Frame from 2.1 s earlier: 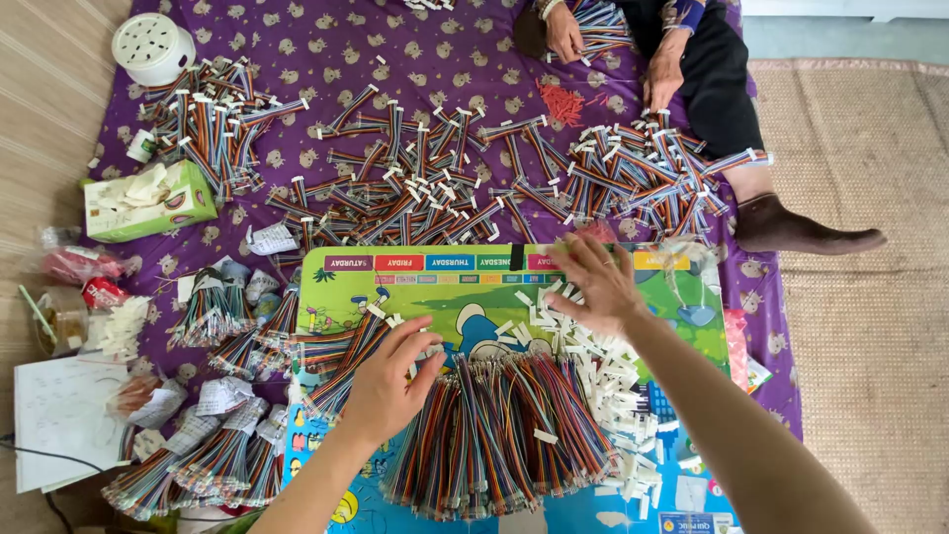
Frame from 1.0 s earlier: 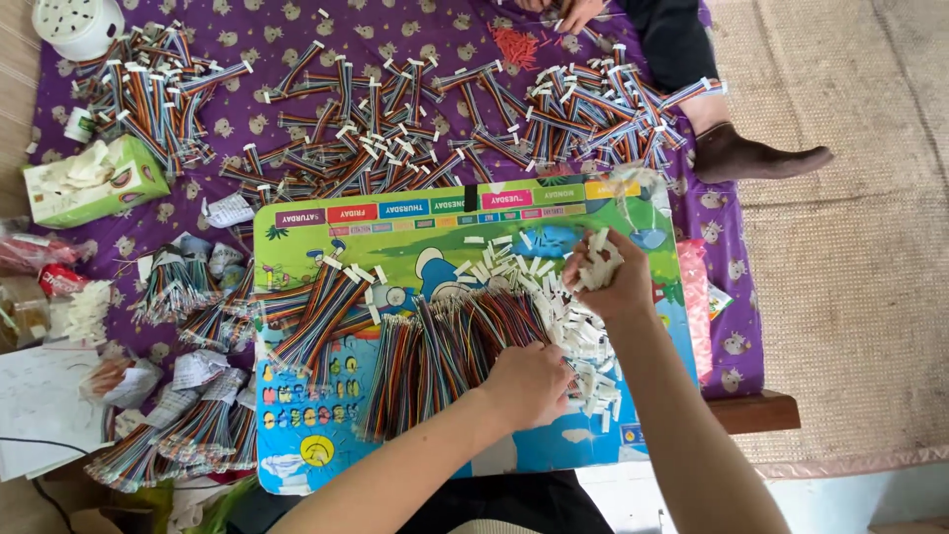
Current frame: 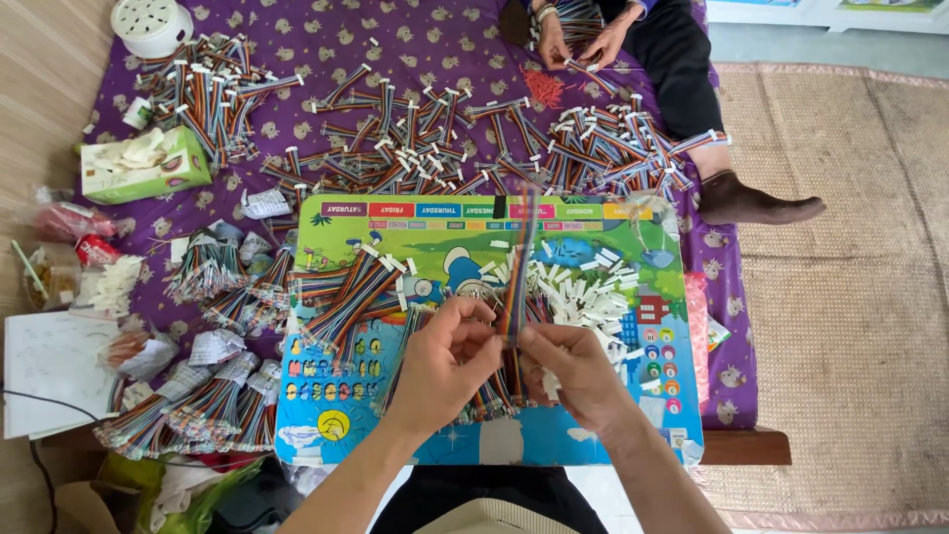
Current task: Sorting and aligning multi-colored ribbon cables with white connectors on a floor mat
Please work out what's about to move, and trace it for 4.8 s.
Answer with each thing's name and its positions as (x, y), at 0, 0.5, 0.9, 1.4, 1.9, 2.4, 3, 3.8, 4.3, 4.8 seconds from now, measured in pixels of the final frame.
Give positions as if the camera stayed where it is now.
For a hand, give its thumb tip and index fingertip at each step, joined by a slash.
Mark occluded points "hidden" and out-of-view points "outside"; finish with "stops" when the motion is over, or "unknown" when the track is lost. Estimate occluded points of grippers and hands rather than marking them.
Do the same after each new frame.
handful of white plastic connectors: (552, 386) (551, 392) (574, 411) (581, 392) (560, 363) (551, 371) (548, 392) (565, 408) (568, 401) (567, 401)
multi-colored ribbon cable: (517, 270) (497, 291) (469, 367) (478, 398) (469, 369) (465, 413) (457, 403) (427, 405) stops
left hand: (500, 343)/(498, 319) (517, 328)/(528, 335) (509, 312)/(521, 323) (524, 356)/(527, 371) (500, 343)/(515, 348) (511, 390)/(522, 404) (504, 378)/(515, 394) (496, 398)/(486, 415) stops
right hand: (523, 334)/(504, 342) (501, 367)/(507, 391) (531, 352)/(511, 359) (528, 326)/(502, 325) (562, 326)/(531, 316) (535, 346)/(506, 324) (524, 349)/(501, 350) (522, 396)/(508, 376) (522, 396)/(512, 381) (521, 400)/(514, 383)

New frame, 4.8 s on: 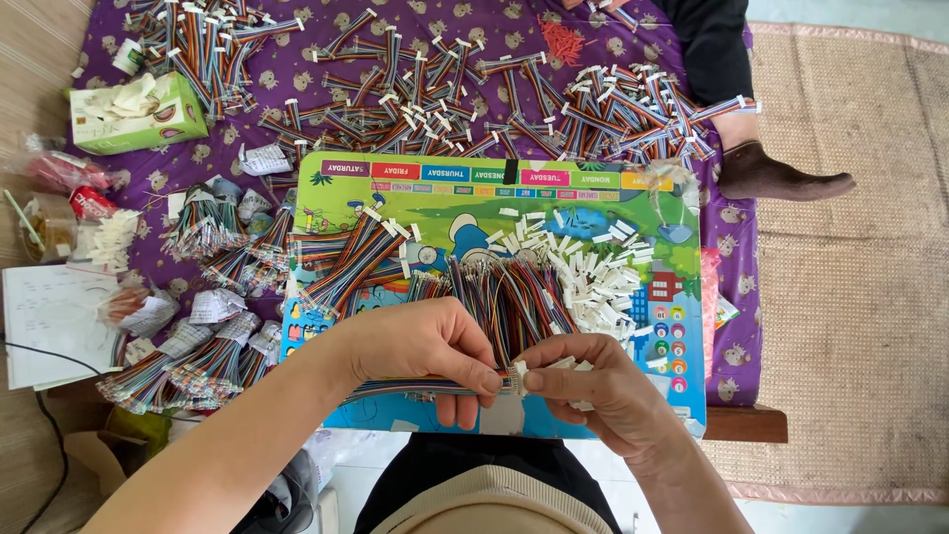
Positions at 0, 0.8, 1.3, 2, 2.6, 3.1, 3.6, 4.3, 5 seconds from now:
handful of white plastic connectors: (575, 386) (569, 385) (555, 377) (553, 379) (552, 372) (570, 390) (580, 395) hidden hidden
multi-colored ribbon cable: (427, 387) (430, 390) (429, 392) (434, 388) (438, 381) (447, 379) (447, 397) (381, 261) (384, 255)
left hand: (500, 387)/(488, 406) (502, 392)/(487, 404) (496, 386)/(481, 404) (494, 379)/(481, 405) (497, 366)/(471, 388) (499, 343)/(512, 349) (495, 372)/(484, 386) (418, 247)/(420, 233) (540, 337)/(541, 344)
right hand: (527, 383)/(520, 365) (519, 383)/(516, 370) (507, 380)/(509, 376) (506, 381)/(504, 374) (510, 364)/(508, 355) (524, 366)/(522, 359) (530, 378)/(525, 365) (607, 342)/(602, 343) (615, 349)/(598, 354)

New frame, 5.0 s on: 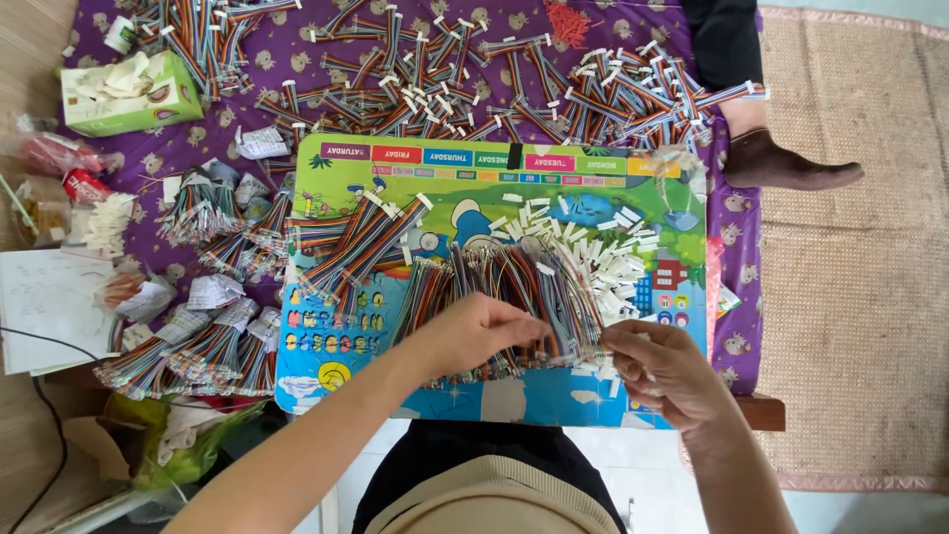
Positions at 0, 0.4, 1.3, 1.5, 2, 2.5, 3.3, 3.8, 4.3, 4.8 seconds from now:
handful of white plastic connectors: hidden (590, 417) (582, 374) (580, 363) (590, 368) (588, 372) (590, 376) (576, 374) (573, 369) (574, 359)
multi-colored ribbon cable: (574, 304) (550, 280) (503, 334) (501, 390) (500, 392) (492, 387) (489, 387) (481, 391) (487, 386) (478, 378)
left hand: (539, 327)/(540, 333) (559, 326)/(550, 334) (527, 257)/(543, 265) (565, 338)/(563, 355) (557, 348)/(561, 361) (550, 344)/(554, 355) (549, 350)/(554, 353) (543, 346)/(542, 360) (543, 336)/(548, 347) (538, 335)/(546, 346)
right hand: (614, 339)/(597, 344) (551, 365)/(553, 383) (548, 381)/(537, 395) (559, 306)/(543, 306) (556, 312)/(553, 337) (558, 315)/(540, 325) (559, 317)/(574, 365) (544, 320)/(529, 320) (554, 299)/(544, 332) (578, 287)/(526, 295)

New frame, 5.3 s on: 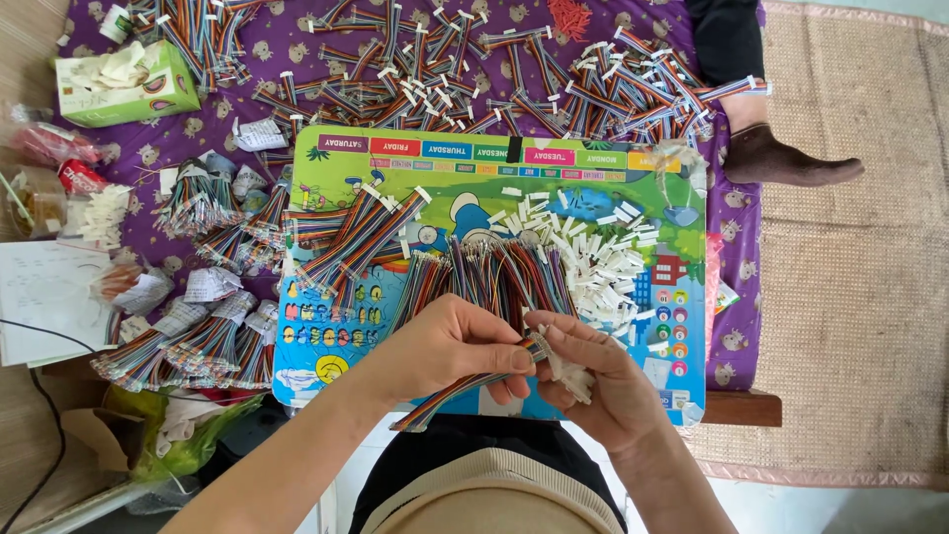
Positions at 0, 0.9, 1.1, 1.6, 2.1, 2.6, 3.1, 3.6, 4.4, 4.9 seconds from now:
handful of white plastic connectors: (569, 374) (588, 396) (590, 397) (591, 399) (592, 401) (592, 405) (586, 401) (576, 375) (579, 378) (583, 405)
multi-colored ribbon cable: (469, 384) (443, 383) (443, 380) (441, 375) (439, 376) (437, 377) (433, 375) (432, 383) (435, 384) (425, 398)
left hand: (530, 362)/(535, 377) (517, 384)/(511, 400) (516, 381)/(512, 400) (516, 380)/(505, 398) (513, 383)/(500, 401) (514, 387)/(497, 399) (513, 381)/(500, 395) (516, 374)/(499, 395) (519, 377)/(514, 400) (510, 376)/(498, 402)
right hand: (551, 336)/(532, 320) (544, 368)/(539, 352) (547, 372)/(532, 355) (547, 373)/(529, 356) (543, 377)/(530, 359) (544, 382)/(528, 364) (536, 377)/(532, 361) (529, 364)/(530, 361) (531, 377)/(528, 369) (533, 381)/(528, 375)

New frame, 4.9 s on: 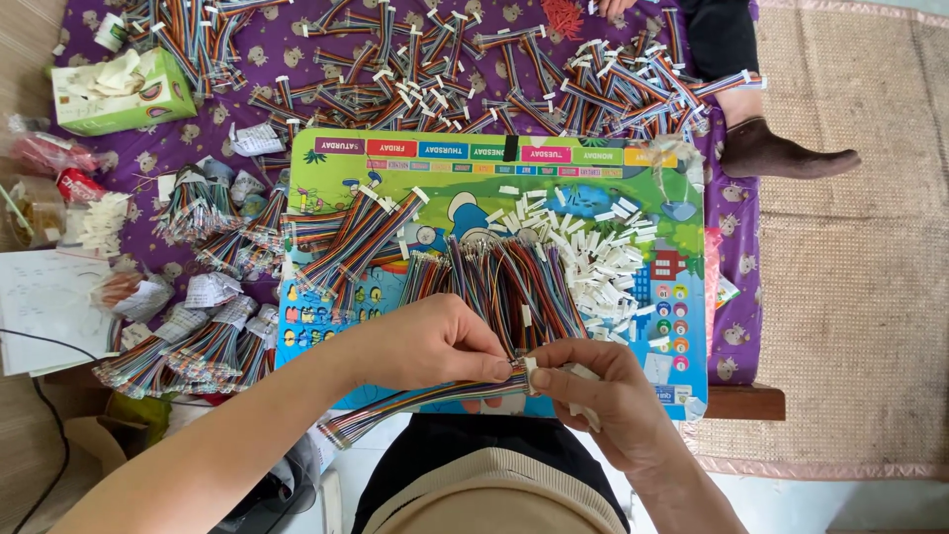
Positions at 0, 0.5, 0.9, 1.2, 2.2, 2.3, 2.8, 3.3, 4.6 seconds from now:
handful of white plastic connectors: (584, 400) (583, 404) (573, 372) (565, 373) hidden hidden hidden (592, 409) (580, 382)
multi-colored ribbon cable: (426, 396) (427, 397) (429, 381) (438, 379) (380, 232) stops
multi-colored ribbon cable: hidden hidden hidden hidden hidden hidden (562, 295) (558, 285) (489, 389)
left hand: (510, 373)/(498, 398) (511, 376)/(500, 406) (495, 370)/(482, 394) (509, 368)/(490, 401) (396, 224)/(400, 240) (403, 228)/(402, 204) (529, 305)/(542, 303) (530, 331)/(531, 297) (555, 350)/(553, 371)
right hand: (534, 378)/(528, 371) (534, 381)/(526, 374) (528, 368)/(527, 363) (521, 371)/(524, 370) (604, 306)/(598, 323) (595, 335)/(592, 345) (573, 336)/(580, 348) (560, 362)/(573, 370) (557, 311)/(541, 313)

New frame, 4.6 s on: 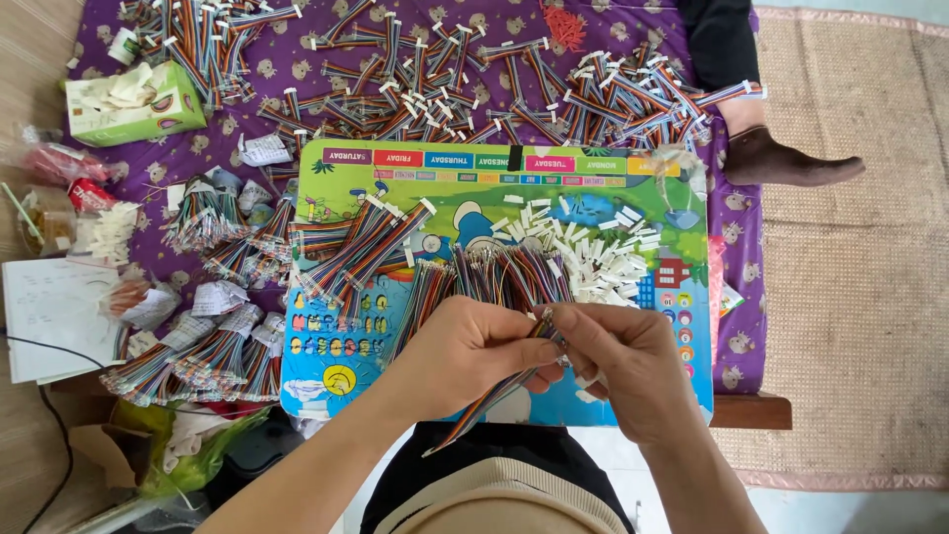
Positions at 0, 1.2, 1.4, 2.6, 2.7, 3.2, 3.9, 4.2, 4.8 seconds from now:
handful of white plastic connectors: (584, 386) (578, 390) (589, 396) (585, 388) (580, 374) (580, 379) (586, 402) (593, 403) (603, 408)
multi-colored ribbon cable: (494, 392) (484, 415) (481, 410) (485, 386) (482, 383) (482, 375) (473, 381) (470, 385) (454, 398)
left hand: (559, 352)/(557, 373) (546, 374)/(552, 394) (551, 369)/(561, 385) (539, 349)/(552, 365) (536, 344)/(550, 350) (531, 342)/(543, 349) (536, 367)/(547, 372) (539, 372)/(548, 376) (527, 397)/(521, 416)
right hand: (561, 314)/(545, 317) (547, 329)/(526, 330) (572, 319)/(587, 391) (578, 316)/(530, 327) (593, 331)/(538, 313) (562, 341)/(541, 312) (555, 360)/(542, 343) (555, 369)/(544, 348) (558, 389)/(551, 370)

